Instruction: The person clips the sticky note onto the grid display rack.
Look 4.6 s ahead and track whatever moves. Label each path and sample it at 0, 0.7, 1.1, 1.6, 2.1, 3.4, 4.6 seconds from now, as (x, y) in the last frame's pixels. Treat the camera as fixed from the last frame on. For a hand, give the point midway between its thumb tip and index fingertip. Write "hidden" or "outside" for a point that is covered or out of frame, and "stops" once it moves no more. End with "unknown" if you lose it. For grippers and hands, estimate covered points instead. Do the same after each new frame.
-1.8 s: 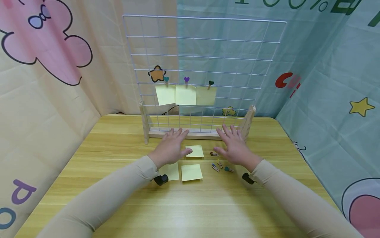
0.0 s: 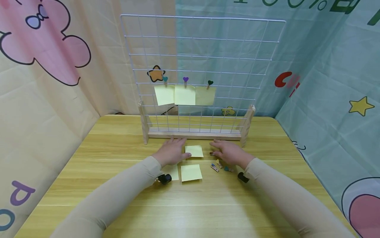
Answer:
yellow sticky note: (194, 151) (194, 151) (194, 151) (195, 150) (195, 149) (195, 149) (201, 135)
red heart clothespin: (213, 154) (213, 154) (212, 153) (211, 153) (214, 152) (218, 145) (222, 130)
left hand: (187, 147) (187, 153) (187, 155) (188, 154) (189, 153) (191, 147) (195, 131)
right hand: (211, 149) (210, 151) (210, 154) (209, 155) (211, 156) (215, 146) (223, 129)

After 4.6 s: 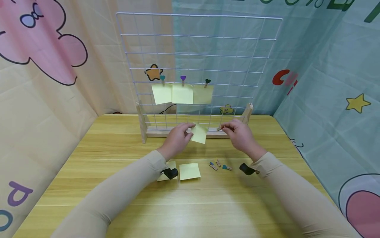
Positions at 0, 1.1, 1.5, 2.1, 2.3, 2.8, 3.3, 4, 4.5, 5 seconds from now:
yellow sticky note: (199, 134) (205, 125) (208, 123) (211, 118) (212, 116) (215, 111) (217, 107) (219, 102) (221, 99) (221, 97)
red heart clothespin: (220, 128) (223, 122) (224, 121) (225, 115) (226, 114) (227, 109) (229, 105) (229, 98) (228, 91) (226, 87)
left hand: (193, 130) (200, 121) (202, 119) (205, 114) (205, 112) (208, 107) (211, 104) (213, 98) (214, 95) (215, 93)
right hand: (221, 128) (224, 121) (225, 120) (228, 114) (229, 113) (228, 109) (230, 104) (231, 96) (229, 88) (228, 84)

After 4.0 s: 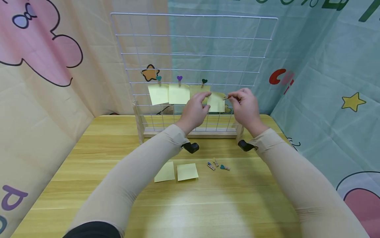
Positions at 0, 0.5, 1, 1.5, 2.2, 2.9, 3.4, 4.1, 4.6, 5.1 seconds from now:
yellow sticky note: (216, 102) (218, 99) (218, 97) stops
red heart clothespin: (226, 98) (225, 91) (223, 87) (222, 85) stops
right hand: (228, 96) (226, 88) (224, 84) (224, 82) (222, 81) stops

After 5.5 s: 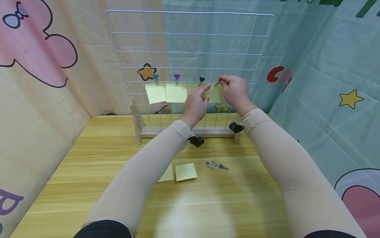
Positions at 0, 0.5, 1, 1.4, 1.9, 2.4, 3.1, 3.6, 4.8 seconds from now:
left hand: (209, 90) (209, 91) (210, 91) (209, 91) (209, 91) (210, 92) (209, 94) (198, 109) (153, 145)
right hand: (218, 78) (218, 77) (218, 76) (218, 77) (218, 79) (217, 79) (217, 79) (221, 87) (220, 138)

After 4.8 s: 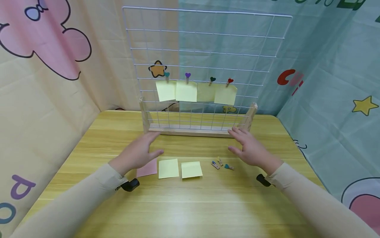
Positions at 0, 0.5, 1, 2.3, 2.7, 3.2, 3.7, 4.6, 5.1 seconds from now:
left hand: (161, 142) (156, 156) (155, 162) (155, 165) (155, 166) (152, 168) (147, 169) (144, 165) (143, 162)
right hand: (227, 139) (224, 155) (225, 162) unknown

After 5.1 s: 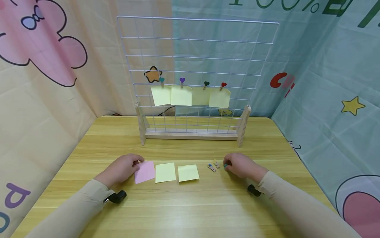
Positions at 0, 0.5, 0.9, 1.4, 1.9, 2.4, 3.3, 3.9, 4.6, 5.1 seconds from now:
pink sticky note: (144, 172) (144, 169) (146, 161) (155, 154) (161, 150) (168, 149) (187, 139) (202, 128) (224, 112) (235, 104)
teal heart clothespin: (226, 165) (228, 159) (229, 154) (232, 147) (233, 144) (233, 140) (237, 135) (241, 128) (246, 113) (250, 100)
left hand: (139, 166) (140, 162) (141, 155) (146, 148) (152, 144) (162, 138) (181, 132) (195, 124) (217, 109) (228, 100)
right hand: (224, 168) (226, 162) (227, 156) (230, 149) (232, 145) (233, 140) (238, 134) (242, 128) (249, 113) (253, 99)

